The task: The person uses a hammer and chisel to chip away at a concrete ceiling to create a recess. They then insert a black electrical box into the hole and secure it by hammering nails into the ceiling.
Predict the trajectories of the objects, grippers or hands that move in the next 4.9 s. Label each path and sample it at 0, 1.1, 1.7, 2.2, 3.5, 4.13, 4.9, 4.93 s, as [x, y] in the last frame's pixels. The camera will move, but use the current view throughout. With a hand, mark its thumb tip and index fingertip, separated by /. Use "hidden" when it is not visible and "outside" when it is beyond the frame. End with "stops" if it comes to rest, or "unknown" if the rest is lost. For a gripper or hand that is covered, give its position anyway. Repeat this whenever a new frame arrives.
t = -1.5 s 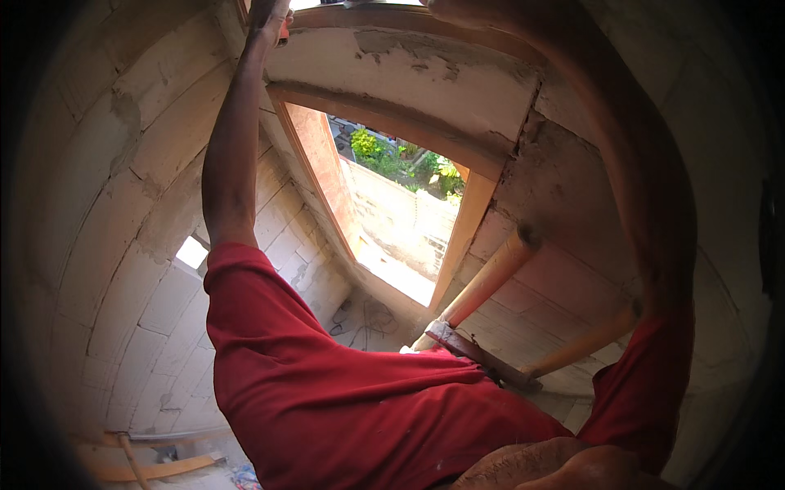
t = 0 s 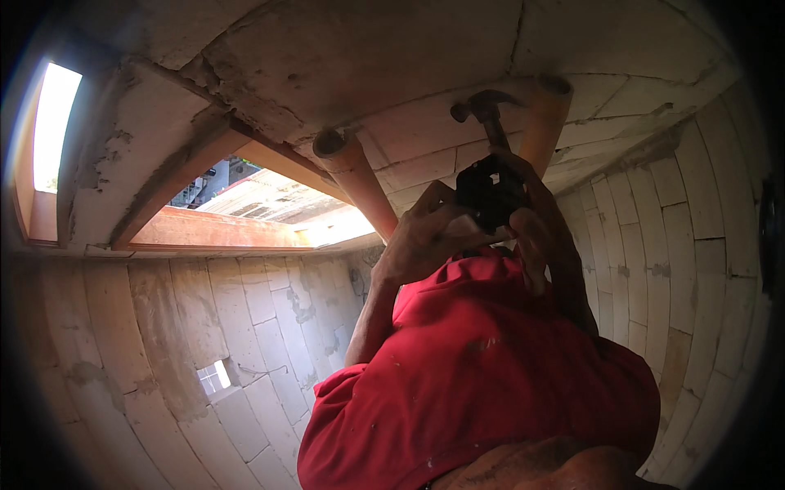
claw hammer with wooden handle: [497, 141] [478, 167] outside outside hidden hidden hidden hidden
chisel with orange handle: hidden [446, 170] outside outside outside outside hidden hidden
black electrical box: [488, 194] [570, 195] hidden hidden hidden hidden hidden hidden
left hand: [472, 231]/[471, 208] [450, 125]/[455, 135] unknown
right hand: [506, 214]/[495, 160] [579, 262]/[568, 158] unknown

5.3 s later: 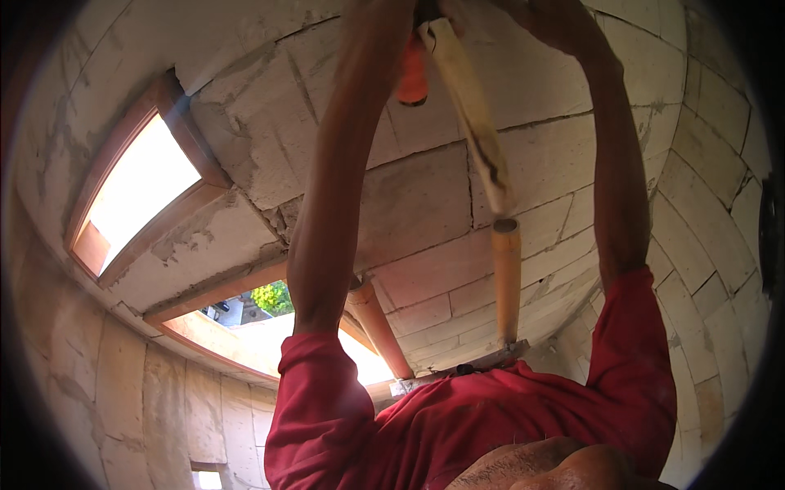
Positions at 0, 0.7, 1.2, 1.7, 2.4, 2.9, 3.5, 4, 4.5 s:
claw hammer with wooden handle: [449, 55] [391, 287] [387, 261] [381, 272] [387, 276] [379, 282] [365, 263] [366, 266] [369, 275]
chisel with orange handle: [412, 67] [359, 267] [344, 231] [337, 243] [348, 251] [343, 263] [333, 255] [336, 258] [339, 263]
left hand: outside [371, 227]/[372, 200] [370, 212]/[377, 178] [361, 221]/[365, 190] [373, 236]/[379, 210] [370, 244]/[376, 215] [361, 245]/[361, 206] [365, 245]/[375, 210] [362, 256]/[381, 220]

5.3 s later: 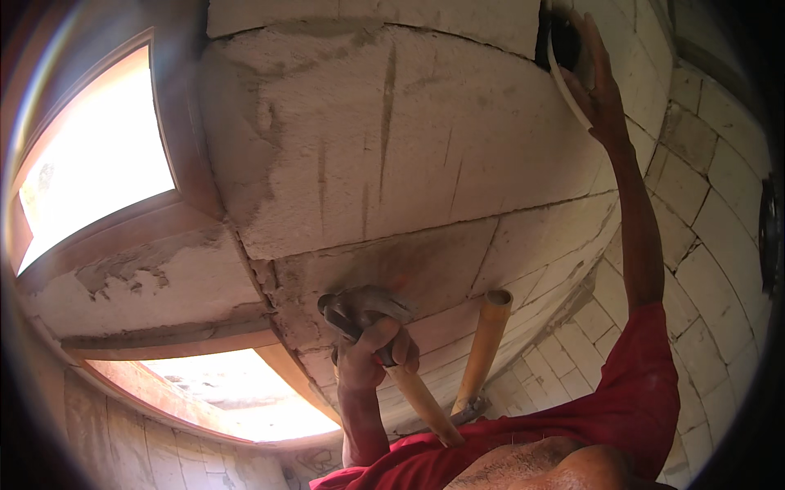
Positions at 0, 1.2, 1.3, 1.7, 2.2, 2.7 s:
claw hammer with wooden handle: [395, 365] [406, 391] [400, 397] [409, 428] [394, 437] [374, 411]
chisel with orange handle: [350, 331] [390, 364] [392, 365] hidden hidden hidden
left hand: [385, 321]/[398, 303] [407, 350]/[400, 357] [403, 379]/[402, 379] [414, 434]/[416, 432] [400, 412]/[387, 426] [428, 389]/[415, 380]
right hand: [561, 68]/[587, 22] [439, 374]/[448, 354] [434, 369]/[440, 351] [435, 372]/[434, 350] [423, 366]/[423, 336] [507, 439]/[506, 430]

